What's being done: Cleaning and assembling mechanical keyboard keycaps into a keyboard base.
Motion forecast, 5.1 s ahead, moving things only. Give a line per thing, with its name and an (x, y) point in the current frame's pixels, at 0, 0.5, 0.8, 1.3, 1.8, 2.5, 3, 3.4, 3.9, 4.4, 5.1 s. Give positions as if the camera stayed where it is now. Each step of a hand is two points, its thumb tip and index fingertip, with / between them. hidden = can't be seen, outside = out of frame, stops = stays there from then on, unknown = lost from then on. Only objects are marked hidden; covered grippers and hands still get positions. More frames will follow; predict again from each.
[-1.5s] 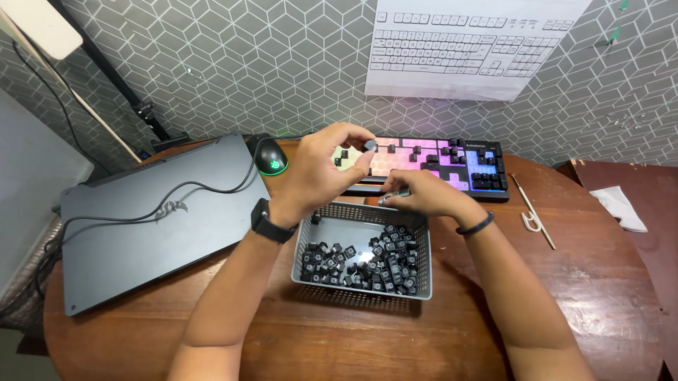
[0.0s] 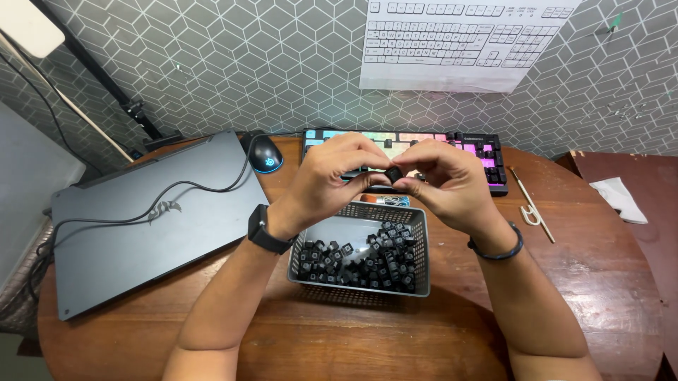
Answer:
small black keycap: (394, 174) (471, 127) (468, 142) (467, 143) (468, 145) (468, 143) (470, 144) (467, 141) (473, 146) stops
left hand: (384, 181)/(386, 165) (387, 181)/(378, 175) (387, 181)/(379, 175) (387, 183)/(375, 177) (386, 183)/(374, 176) (383, 183)/(374, 177) (369, 192)/(358, 173) (370, 190)/(354, 181) (383, 243)/(383, 229) (389, 252)/(396, 239) (387, 251)/(389, 243)
right hand: (398, 185)/(397, 165) (467, 131)/(474, 120) (470, 144)/(470, 136) (470, 146)/(469, 138) (473, 147)/(470, 139) (473, 146)/(470, 137) (473, 147)/(471, 141) (471, 148)/(467, 143) (415, 178)/(416, 167) (402, 210)/(405, 197) (405, 202)/(414, 187)

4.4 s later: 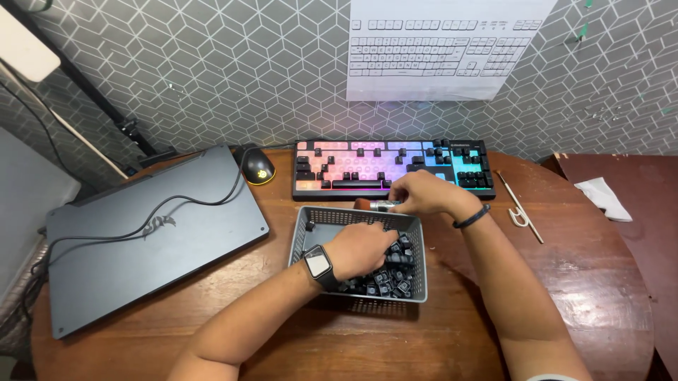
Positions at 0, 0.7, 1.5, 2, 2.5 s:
brush with blue patterned handle: (378, 205) (381, 197) (414, 153) (398, 158) (424, 147)
left hand: (382, 256)/(388, 243) (380, 255)/(381, 247) (361, 173)/(360, 164) (366, 164)/(380, 135) (371, 180)/(381, 135)
right hand: (393, 215)/(395, 203) (396, 207)/(404, 193) (435, 146)/(432, 131) (404, 166)/(430, 139) (432, 153)/(456, 135)

